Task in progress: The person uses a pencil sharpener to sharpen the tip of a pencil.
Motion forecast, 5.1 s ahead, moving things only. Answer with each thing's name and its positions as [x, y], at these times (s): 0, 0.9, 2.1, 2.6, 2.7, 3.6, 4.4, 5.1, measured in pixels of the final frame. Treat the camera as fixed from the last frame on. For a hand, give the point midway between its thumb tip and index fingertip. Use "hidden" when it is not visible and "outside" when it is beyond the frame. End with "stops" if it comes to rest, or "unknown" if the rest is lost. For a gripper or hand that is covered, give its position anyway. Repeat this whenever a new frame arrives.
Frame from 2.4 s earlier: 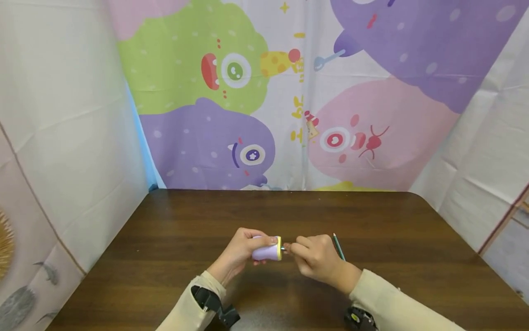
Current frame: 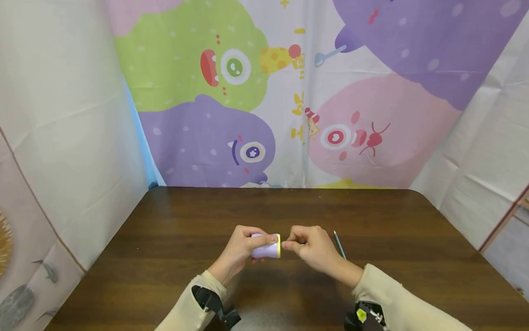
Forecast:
teal pencil: hidden [300, 256] [289, 245] [299, 244] [301, 243] [346, 227] [351, 245] [350, 247]
right hand: [282, 243] [289, 252] [283, 244] [292, 242] [297, 240] [333, 219] [341, 239] [340, 239]

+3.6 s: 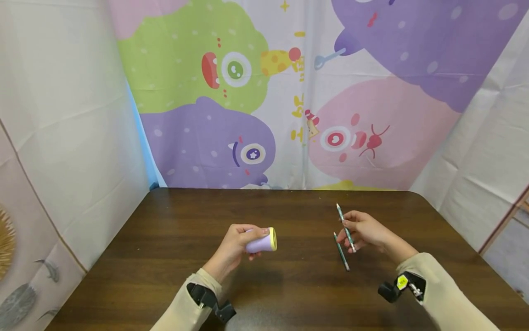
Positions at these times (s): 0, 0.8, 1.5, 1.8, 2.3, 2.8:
purple pencil sharpener with yellow lid: [261, 241] [263, 243] [262, 240] [262, 236] [254, 229] [245, 232]
teal pencil: [345, 228] [351, 247] stops
left hand: [265, 232] [268, 235] [267, 231] [266, 229] [258, 225] [248, 228]
right hand: [333, 220] [341, 240] [339, 240] [338, 235] [333, 220] [321, 223]

